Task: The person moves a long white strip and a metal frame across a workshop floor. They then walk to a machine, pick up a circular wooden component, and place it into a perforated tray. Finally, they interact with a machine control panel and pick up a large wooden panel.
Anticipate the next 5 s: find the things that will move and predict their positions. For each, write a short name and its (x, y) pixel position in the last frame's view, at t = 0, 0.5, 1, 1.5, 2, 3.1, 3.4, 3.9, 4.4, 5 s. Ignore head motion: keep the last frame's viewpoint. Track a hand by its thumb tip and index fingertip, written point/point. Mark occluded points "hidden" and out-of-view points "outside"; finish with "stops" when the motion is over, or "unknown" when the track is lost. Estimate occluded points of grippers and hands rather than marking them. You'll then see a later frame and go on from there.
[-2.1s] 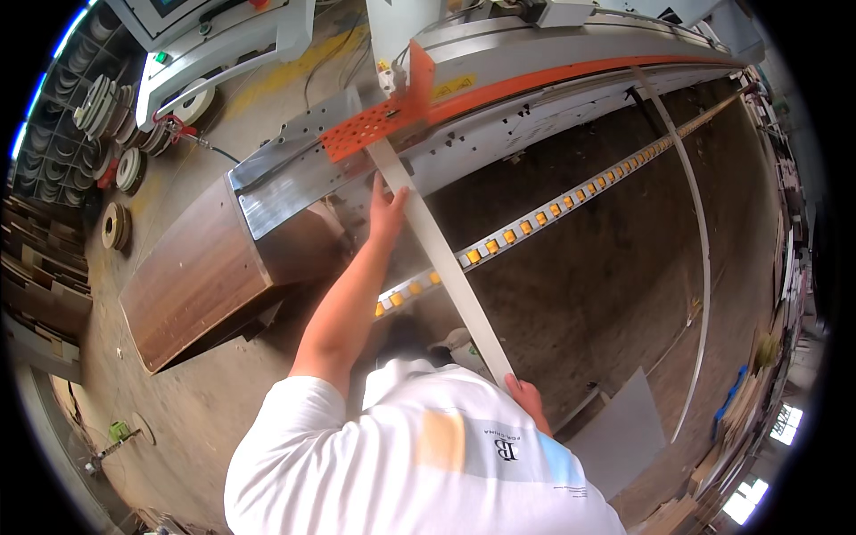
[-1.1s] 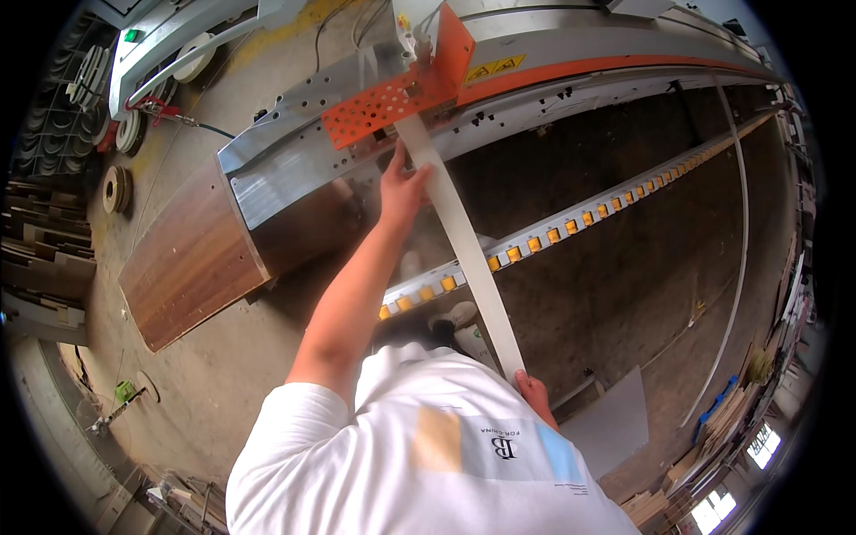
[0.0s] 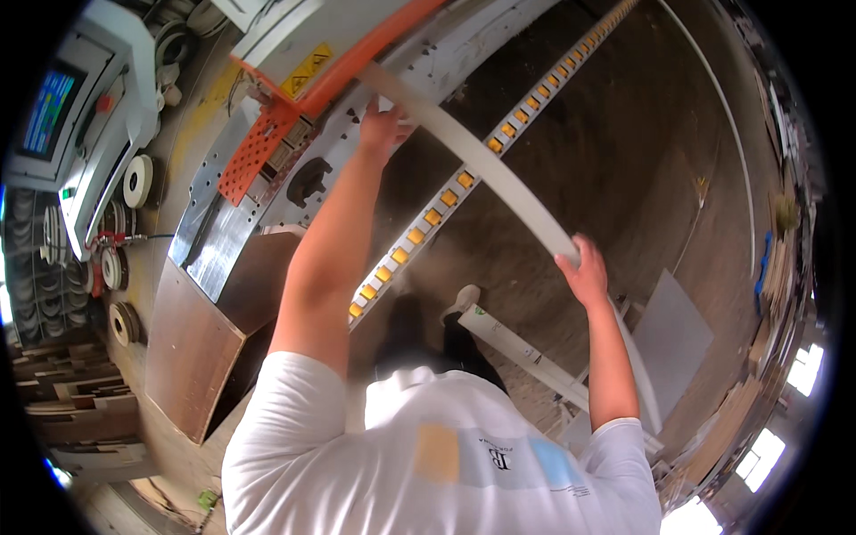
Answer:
long white strip: (532, 214) (659, 73) stops
long white strip with printed labels: (548, 370) (555, 368) (538, 359) (572, 369) (571, 396) (417, 260) (413, 255) (427, 261) (455, 241) (527, 214)
left hand: (404, 106)/(383, 97) (429, 226)/(418, 184) (415, 216)/(404, 178) (485, 316)/(491, 279) (471, 332)/(468, 330) (303, 190)/(297, 180) (309, 195)/(285, 188) (305, 191)/(284, 184) (331, 161)/(308, 155) (389, 124)/(371, 108)
right hand: (561, 256)/(577, 239) (484, 333)/(493, 326) (481, 331)/(487, 318) (511, 333)/(523, 317) (477, 340)/(493, 316) (505, 345)/(510, 350) (489, 338)/(498, 344) (497, 337)/(506, 346) (522, 311)/(529, 323) (550, 252)/(564, 246)

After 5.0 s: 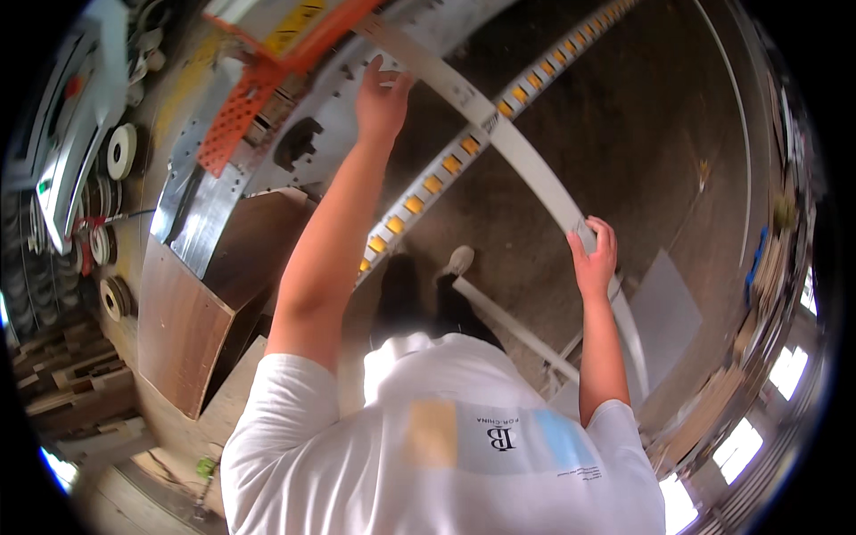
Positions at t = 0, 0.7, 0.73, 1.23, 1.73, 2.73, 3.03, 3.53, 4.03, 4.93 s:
long white strip with printed labels: (542, 181) (753, 116) stops
long white strip: (522, 334) (537, 335) (539, 335) (554, 335) (502, 322) (408, 235) (404, 230) (406, 223) (448, 194) (633, 529)
left hand: (409, 76)/(388, 57) (454, 286)/(444, 279) (455, 287)/(445, 279) (472, 276)/(467, 269) (336, 204)/(337, 191) (322, 158)/(292, 148) (311, 149)/(283, 140) (310, 145)/(286, 137) (343, 106)/(317, 100) (458, 179)/(470, 153)
right hand: (575, 230)/(589, 225) (503, 377)/(501, 380) (503, 377)/(501, 380) (517, 365)/(519, 361) (557, 347)/(557, 344) (527, 326)/(528, 335) (524, 321)/(527, 333) (528, 318)/(532, 334) (550, 292)/(555, 305) (467, 375)/(475, 373)

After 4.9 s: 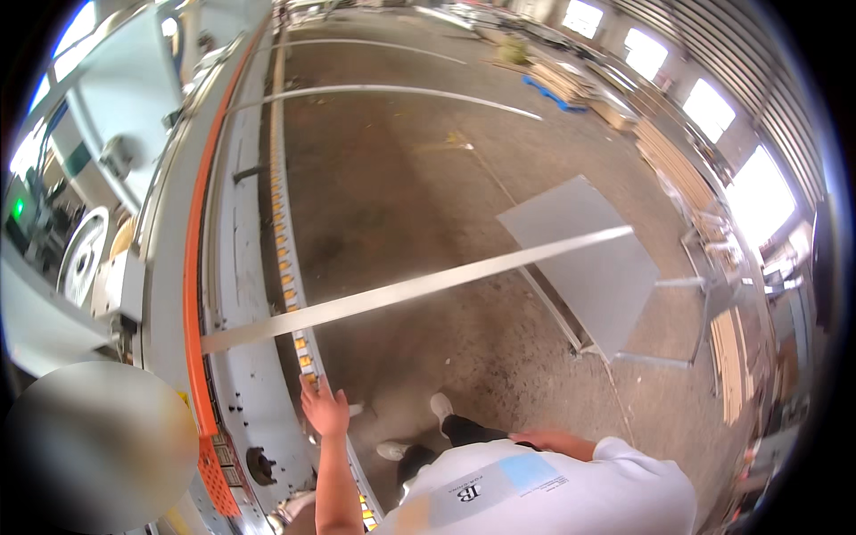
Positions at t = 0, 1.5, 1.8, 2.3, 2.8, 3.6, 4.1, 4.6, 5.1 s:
metal frame cart with grey panel: (588, 265) (588, 265) (669, 284) (673, 288) (690, 307) (671, 285) (657, 241) (647, 195) (629, 160)
left hand: (336, 392)/(321, 376) (625, 396)/(622, 393) (678, 361)/(672, 354) (662, 363)/(661, 348) (643, 395)/(642, 379) (614, 406)/(613, 400) (586, 350)/(588, 343) (582, 271)/(582, 266) (598, 221)/(597, 216)
right hand: (511, 444)/(520, 434) (600, 497)/(595, 497) (623, 493)/(619, 493) (641, 486)/(637, 485) (667, 433)/(667, 434) (660, 403)/(660, 396) (651, 366)/(650, 362) (645, 302)/(644, 299) (640, 250)/(644, 242)

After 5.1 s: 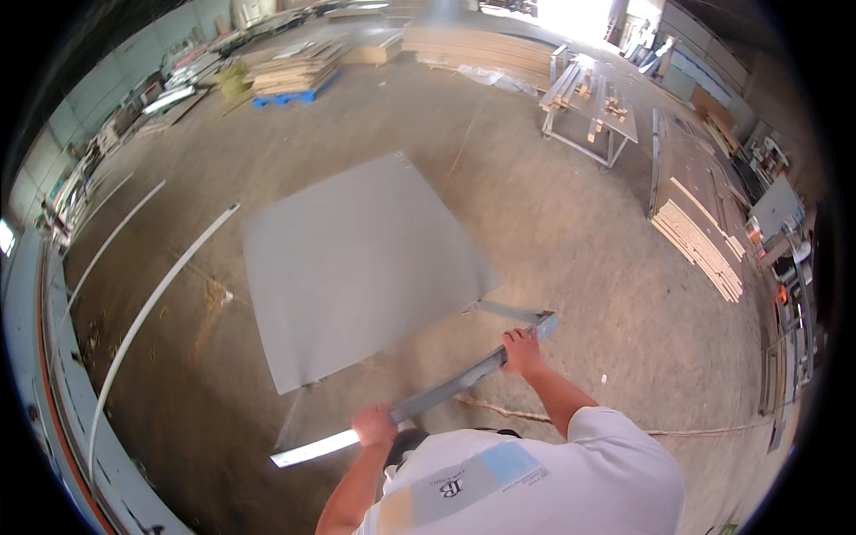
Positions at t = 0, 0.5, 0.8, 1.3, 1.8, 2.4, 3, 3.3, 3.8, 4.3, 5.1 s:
metal frame cart with grey panel: (358, 267) (339, 191) (326, 156) (298, 128) (279, 114) (270, 99) (260, 97) (256, 97) (286, 77) stops
left hand: (391, 424)/(385, 413) (335, 343)/(325, 332) (331, 284)/(322, 280) (327, 194)/(324, 195) (305, 164)/(300, 164) (281, 136)/(277, 136) (263, 124)/(258, 123) (255, 125)/(255, 124) (289, 108)/(287, 105) (339, 120)/(343, 125) (379, 131)/(377, 131)
right hand: (501, 370)/(502, 342) (400, 295)/(403, 272) (390, 230)/(392, 215) (382, 179)/(387, 172) (386, 195)/(392, 200) (355, 136)/(357, 141) (352, 139)/(355, 144) (342, 126)/(346, 132) (337, 140)/(340, 146) (348, 142)/(349, 148) (360, 183)/(359, 186)

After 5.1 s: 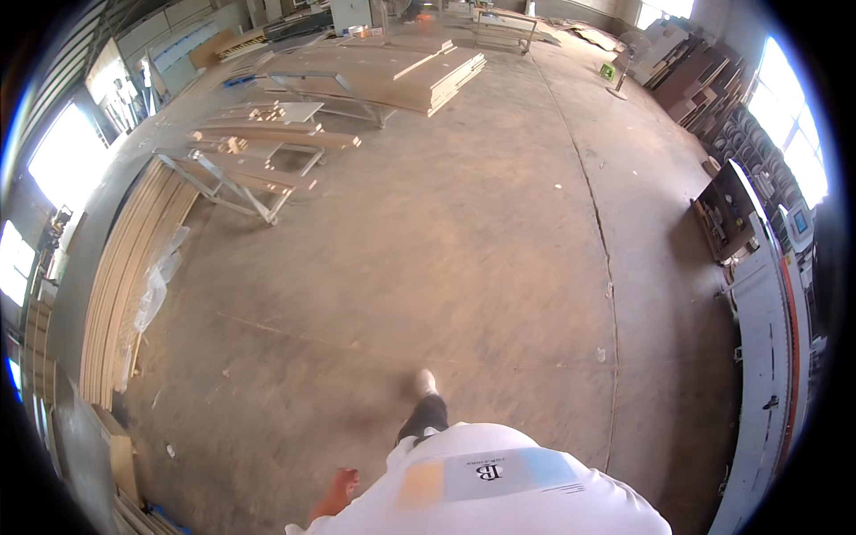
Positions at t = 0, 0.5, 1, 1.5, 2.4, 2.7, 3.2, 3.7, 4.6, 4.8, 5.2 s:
metal cart with large wooden panels: (381, 74) (381, 74) (381, 74) (381, 74) (381, 74) (381, 74) (381, 74) (358, 75) stops
left hand: (360, 473)/(359, 477) (416, 254)/(415, 254) (382, 292)/(382, 296) (387, 212)/(386, 217) (357, 142)/(358, 145) (336, 139)/(339, 142) (321, 103)/(323, 106) (316, 85)/(317, 88) (307, 84)/(305, 88) stops
right hand: (534, 450)/(533, 451) (518, 318)/(516, 322) (523, 235)/(519, 239) (469, 159)/(470, 164) (414, 100)/(416, 104) (383, 97)/(384, 101) (347, 79)/(349, 83) (331, 79)/(333, 85) (323, 88)/(322, 94) stops

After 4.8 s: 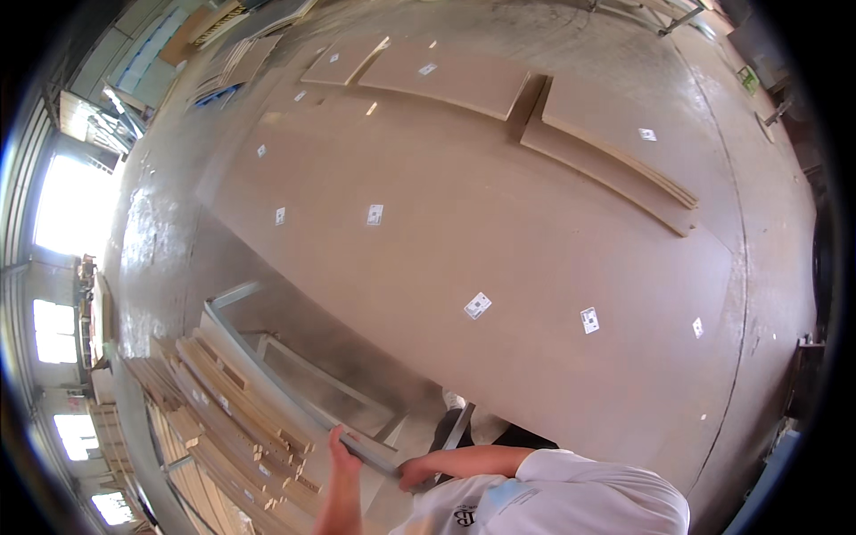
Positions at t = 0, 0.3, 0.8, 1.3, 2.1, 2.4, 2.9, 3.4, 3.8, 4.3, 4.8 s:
metal cart with large wooden panels: (461, 241) (456, 242) (462, 240) (458, 259) (435, 270) (437, 262) (440, 246) (446, 251) (449, 255) (436, 268) (398, 314)
left hand: (339, 426)/(337, 430) (342, 428)/(343, 433) (359, 427)/(361, 432) (402, 436)/(408, 439) (294, 370)/(298, 374) (292, 370)/(298, 372) (268, 368)/(276, 366) (273, 364)/(278, 365) (280, 364)/(286, 364) (295, 382)/(301, 382) (304, 416)/(312, 415)
right hand: (404, 491)/(402, 486) (410, 490)/(409, 484) (430, 486)/(428, 479) (469, 487)/(473, 476) (487, 476)/(500, 465) (483, 478)/(495, 466) (479, 486)/(485, 476) (483, 481)/(490, 470) (489, 477)/(499, 464) (508, 477)/(518, 464) (525, 486)/(535, 473)

